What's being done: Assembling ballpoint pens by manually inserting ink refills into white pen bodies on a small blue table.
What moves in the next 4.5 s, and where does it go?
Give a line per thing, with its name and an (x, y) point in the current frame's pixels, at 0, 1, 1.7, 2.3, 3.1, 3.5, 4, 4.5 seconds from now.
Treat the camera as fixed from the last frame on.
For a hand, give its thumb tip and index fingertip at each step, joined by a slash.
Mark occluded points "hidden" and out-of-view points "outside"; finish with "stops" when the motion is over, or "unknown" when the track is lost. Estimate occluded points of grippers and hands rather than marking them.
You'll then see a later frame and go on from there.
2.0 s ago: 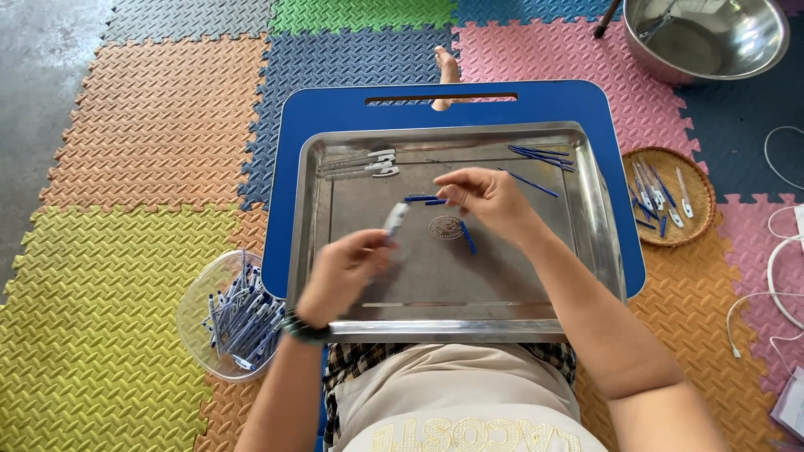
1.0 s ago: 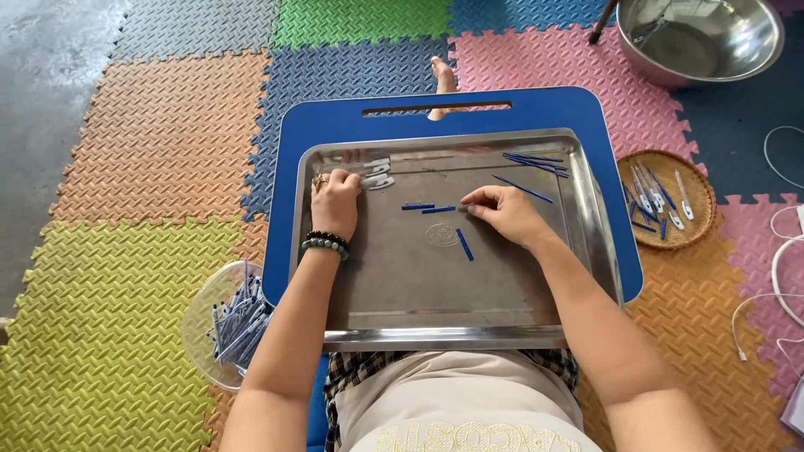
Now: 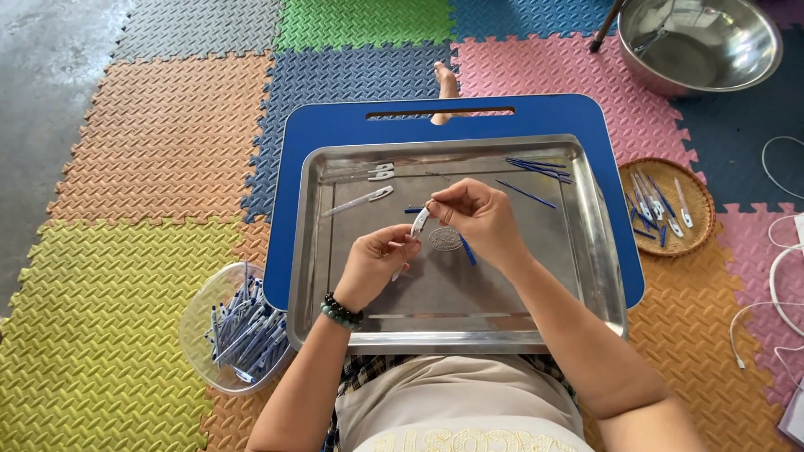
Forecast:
white and clear pen body: (412, 239) (413, 249) (417, 257) (403, 245) (411, 248) (413, 250) stops
blue ink refill: (526, 193) (484, 203) (448, 204) hidden hidden hidden hidden hidden
short blue pen plunger: (438, 211) (438, 211) (438, 211) (435, 213) (430, 185) (434, 192) (432, 196) (433, 208)
left hand: (418, 245)/(417, 229) (412, 262)/(414, 235) (415, 271)/(421, 243) (401, 256)/(402, 228) (412, 258)/(413, 231) (413, 260)/(413, 234) (418, 263)/(416, 232) (418, 266)/(417, 236)
right hand: (432, 207)/(437, 199) (488, 208)/(487, 204) (442, 203)/(442, 198) (439, 210)/(445, 207) (437, 196)/(425, 182) (436, 198)/(434, 158) (432, 199)/(430, 175) (436, 193)/(435, 193)

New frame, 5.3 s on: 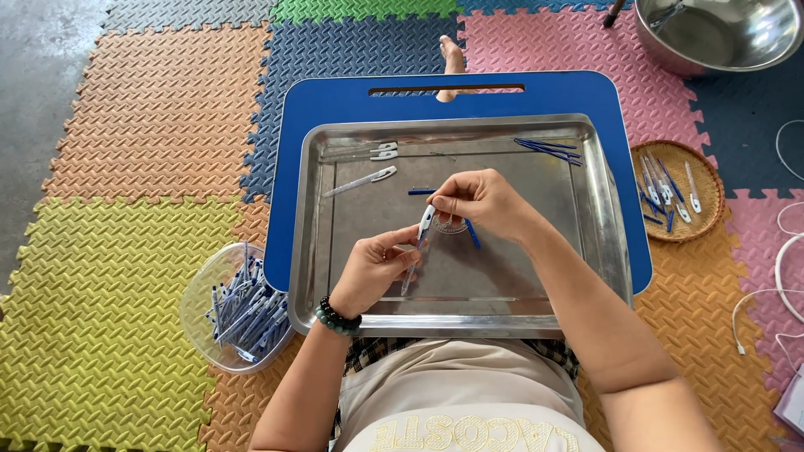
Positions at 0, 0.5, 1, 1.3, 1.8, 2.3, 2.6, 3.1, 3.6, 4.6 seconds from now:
white and clear pen body: (420, 241) (226, 250) hidden hidden hidden hidden hidden hidden hidden hidden
white and clear pen body: (362, 181) (362, 181) (364, 178) (374, 197) (416, 223) (431, 233) (417, 224) (418, 226) stops
blue ink refill: hidden hidden hidden hidden hidden (550, 152) (542, 154) (522, 171) (465, 191) hidden
blue ink refill: hidden hidden hidden hidden hidden hidden (545, 150) (521, 165) (535, 180) (535, 180)
short blue pen plunger: (472, 234) (472, 234) (472, 234) (472, 234) (472, 234) (472, 234) (472, 234) (472, 234) (472, 234) (463, 219)
left hand: (416, 255)/(417, 225) (218, 271)/(219, 254) (355, 187)/(362, 167) (359, 212)/(370, 197) (402, 239)/(412, 221) (419, 249)/(427, 231) (409, 241)/(417, 220) (406, 243)/(415, 222) (408, 244)/(418, 223) (408, 249)/(417, 229)
right hand: (434, 203)/(434, 207) (423, 178)/(426, 177) (427, 203)/(434, 201) (439, 213)/(443, 208) (439, 196)/(441, 194) (474, 184)/(470, 171) (548, 159)/(553, 154) (526, 177)/(530, 171) (465, 187)/(468, 184) (469, 225)/(472, 221)

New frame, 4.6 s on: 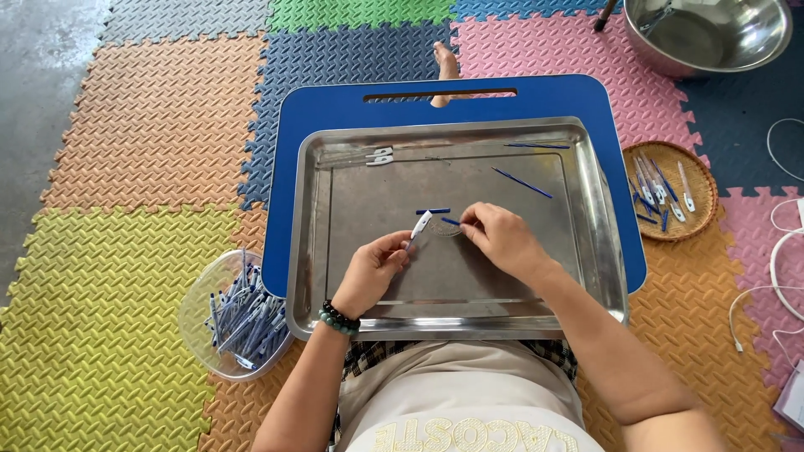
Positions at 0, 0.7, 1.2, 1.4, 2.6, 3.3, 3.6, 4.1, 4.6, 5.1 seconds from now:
white and clear pen body: (412, 237) (425, 248) (422, 246) (420, 246) hidden hidden hidden hidden hidden hidden
white and clear pen body: (362, 162) (362, 162) (362, 162) (362, 162) (363, 162) (406, 207) (413, 215) (400, 216) (407, 225) (408, 236)
blue ink refill: (523, 183) (523, 183) (523, 183) (523, 183) (523, 183) (523, 183) (523, 183) (522, 182) (459, 194) (446, 187)
short blue pen plunger: (457, 223) (451, 216) (444, 213) hidden hidden hidden hidden hidden hidden hidden
left hand: (404, 255)/(412, 235) (413, 266)/(422, 245) (413, 264)/(419, 241) (411, 264)/(416, 243) (350, 178)/(360, 166) (402, 214)/(406, 208) (407, 224)/(411, 216) (397, 223)/(402, 215) (402, 233)/(409, 227) (402, 244)/(407, 238)
right hand: (464, 230)/(467, 226) (455, 206)/(458, 200) (447, 205)/(447, 206) (442, 208)/(442, 213) (455, 179)/(459, 174) (437, 181)/(440, 181) (440, 190)/(444, 189) (528, 186)/(531, 174) (470, 192)/(467, 192) (444, 186)/(438, 186)

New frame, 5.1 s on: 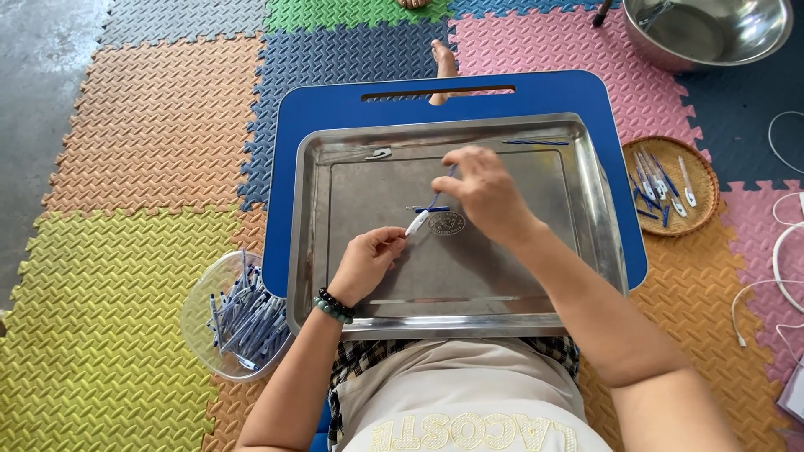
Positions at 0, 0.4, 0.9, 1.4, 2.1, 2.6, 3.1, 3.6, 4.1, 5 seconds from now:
white and clear pen body: (406, 236) (396, 230) (404, 235) (416, 240) (419, 243) (414, 243) (404, 248) (398, 247) (404, 251) (406, 253)
short blue pen plunger: (433, 208) (433, 210) (435, 200) (468, 172) (446, 190) (431, 203) hidden hidden hidden hidden
left hand: (400, 245)/(405, 238) (392, 236)/(399, 223) (400, 239)/(406, 227) (412, 246)/(418, 232) (417, 250)/(423, 236) (409, 251)/(413, 236) (401, 253)/(404, 239) (397, 256)/(400, 240) (402, 259)/(405, 244) (404, 263)/(408, 248)
right hand: (441, 186)/(435, 187) (440, 217)/(442, 206) (444, 198)/(445, 200) (473, 160)/(466, 152) (439, 200)/(443, 177) (438, 196)/(434, 192) (426, 207)/(425, 211) (419, 205)/(423, 214) (422, 203)/(432, 218) (420, 201)/(441, 225)

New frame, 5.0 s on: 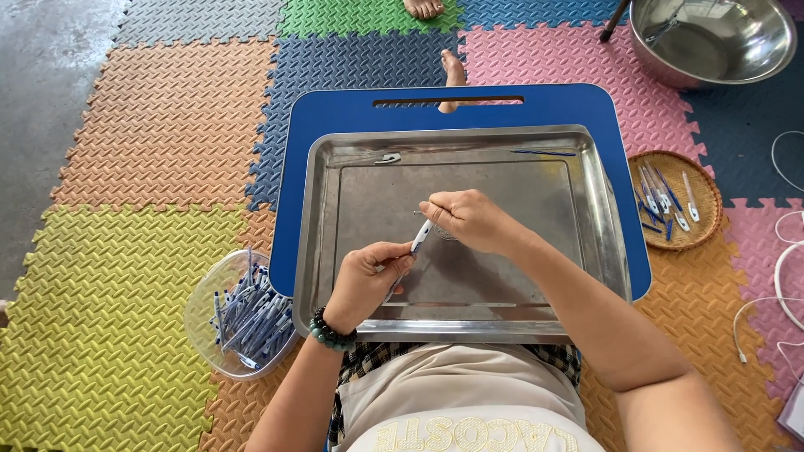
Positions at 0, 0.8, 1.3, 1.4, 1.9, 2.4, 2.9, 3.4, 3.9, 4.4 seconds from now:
white and clear pen body: (372, 159) (371, 160) (416, 188) (417, 184) (430, 176) (451, 185) (447, 175) (464, 185) (488, 167) (465, 157)
blue ink refill: (544, 153) (544, 153) (544, 153) (544, 153) (544, 153) (529, 145) (514, 138) (522, 148) hidden hidden
left hand: (409, 263)/(413, 249) (350, 176)/(357, 159) (409, 200)/(414, 186) (410, 198)/(415, 184) (420, 190)/(430, 177) (441, 195)/(451, 181) (442, 182)/(449, 166) (455, 194)/(469, 177) (478, 184)/(488, 167) (461, 165)/(462, 149)
right hand: (427, 202)/(446, 226) (433, 214)/(435, 212) (437, 147)/(441, 142) (439, 146)/(440, 140) (449, 142)/(451, 139) (485, 153)/(477, 149) (524, 141)/(517, 135) (542, 131)/(525, 135) (653, 136)/(657, 130) (637, 205)/(644, 206)

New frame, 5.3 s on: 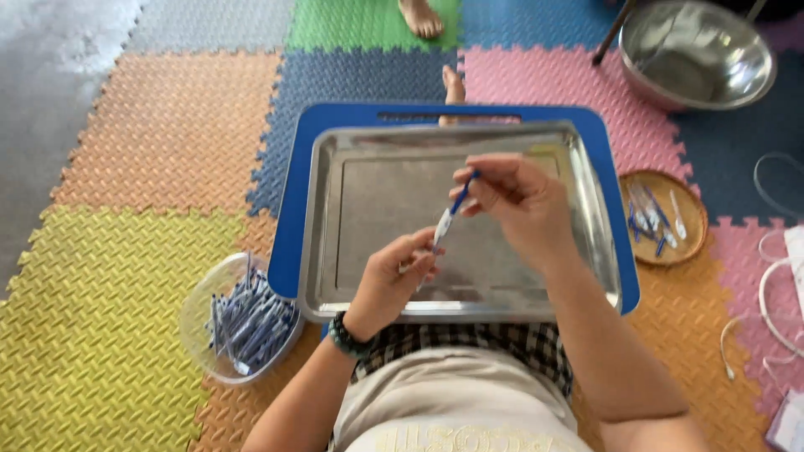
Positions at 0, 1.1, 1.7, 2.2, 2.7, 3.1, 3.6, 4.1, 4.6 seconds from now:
white and clear pen body: (435, 245) (423, 247) (215, 285) hidden hidden hidden hidden hidden hidden
clear plastic tub: (240, 318) (240, 318) (240, 318) (251, 307) (196, 109) (545, 68) outside (772, 19) outside
pile of assembled pens: (251, 323) (251, 323) (251, 323) (260, 310) (213, 118) (550, 80) outside (717, 25) outside
left hand: (430, 259)/(436, 229) (419, 263)/(422, 239) (216, 294)/(212, 286) (238, 350)/(239, 347) (173, 203)/(159, 165) (480, 104)/(475, 83) (538, 116)/(549, 89) (522, 111)/(531, 87) (501, 67)/(469, 47)
right hand: (473, 181)/(472, 162) (443, 202)/(443, 204) (457, 208)/(453, 194) (495, 193)/(489, 185) (408, 175)/(410, 119) (613, 117)/(603, 98) outside (792, 5)/outside (652, 33)/outside

